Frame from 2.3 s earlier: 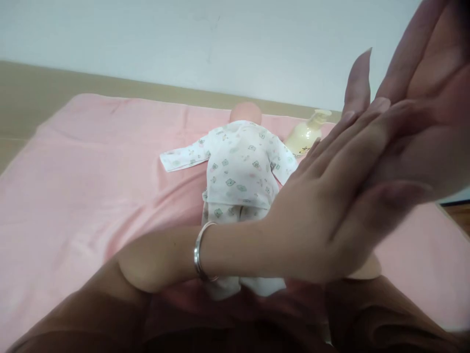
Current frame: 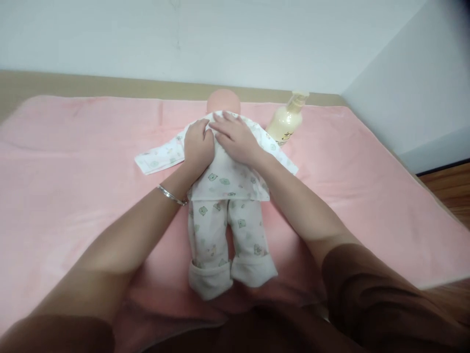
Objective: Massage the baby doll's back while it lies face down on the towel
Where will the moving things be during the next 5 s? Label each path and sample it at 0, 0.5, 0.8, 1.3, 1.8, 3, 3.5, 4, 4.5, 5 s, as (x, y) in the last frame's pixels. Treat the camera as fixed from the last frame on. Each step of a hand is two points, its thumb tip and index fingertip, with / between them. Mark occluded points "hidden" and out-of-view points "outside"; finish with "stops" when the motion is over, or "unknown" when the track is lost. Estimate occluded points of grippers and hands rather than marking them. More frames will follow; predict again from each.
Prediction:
left hand: (209, 130)/(217, 127) (206, 132)/(216, 125) (206, 134)/(214, 124) (216, 133)/(216, 117) (207, 126)/(212, 123) (211, 131)/(208, 122) (221, 138)/(218, 122) (221, 136)/(222, 141) (220, 131)/(220, 130) (220, 130)/(218, 124)
right hand: (217, 133)/(206, 124) (214, 142)/(204, 129) (219, 133)/(217, 120) (221, 130)/(218, 116) (215, 143)/(210, 128) (223, 133)/(227, 119) (228, 129)/(231, 123) (228, 129)/(232, 135) (226, 136)/(234, 144) (228, 128)/(231, 122)

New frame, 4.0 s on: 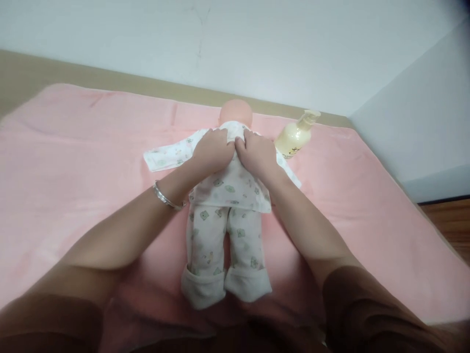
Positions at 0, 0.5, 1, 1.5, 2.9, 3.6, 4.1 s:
left hand: (231, 143)/(232, 148) (231, 138)/(231, 136) (231, 137)/(229, 131) (231, 137)/(228, 130) (232, 145)/(236, 150) (229, 145)/(229, 155) (227, 134)/(229, 146)
right hand: (239, 137)/(241, 143) (237, 144)/(243, 152) (239, 136)/(242, 130) (239, 137)/(241, 131) (239, 137)/(241, 140) (240, 135)/(237, 138) (235, 144)/(235, 150)

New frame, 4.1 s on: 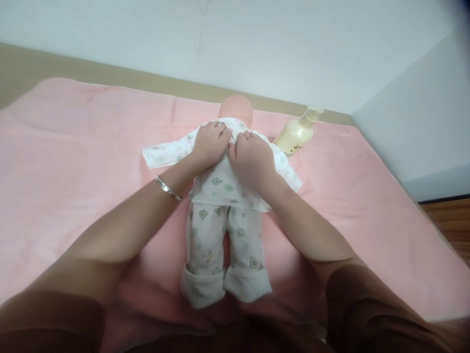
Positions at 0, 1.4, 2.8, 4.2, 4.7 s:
right hand: (234, 142)/(235, 148) (233, 141)/(235, 137) (234, 143)/(236, 143) (231, 141)/(215, 125) (235, 141)/(219, 127)

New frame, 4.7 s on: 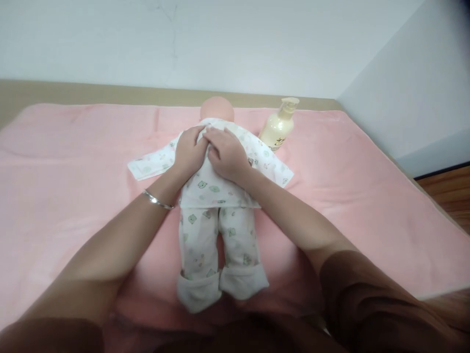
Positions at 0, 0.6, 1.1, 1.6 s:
left hand: (206, 135)/(213, 135) (205, 137)/(209, 130) (241, 92)/(257, 99) (240, 82)/(257, 89)
right hand: (216, 144)/(200, 132) (266, 97)/(274, 88) (279, 73)/(267, 105) (278, 72)/(266, 107)

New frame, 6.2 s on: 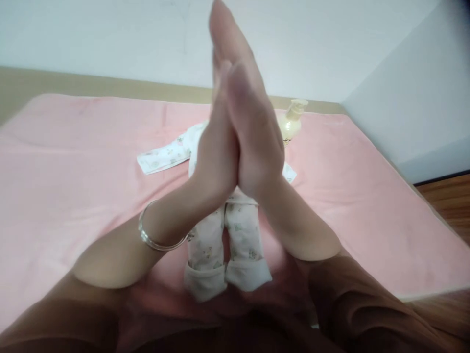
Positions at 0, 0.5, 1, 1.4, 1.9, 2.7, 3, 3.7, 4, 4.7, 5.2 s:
baby doll in white patterned pajamas: (225, 206) (224, 183) stops

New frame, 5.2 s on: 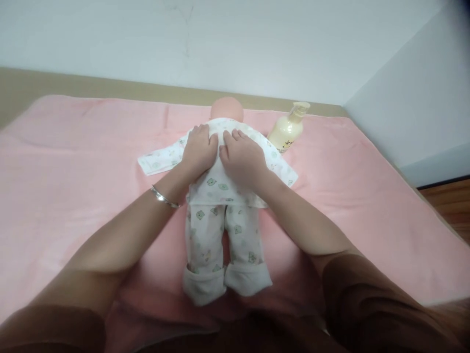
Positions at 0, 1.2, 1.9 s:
right hand: (224, 145)/(225, 133) (227, 141)/(232, 144) (231, 133)/(231, 131)

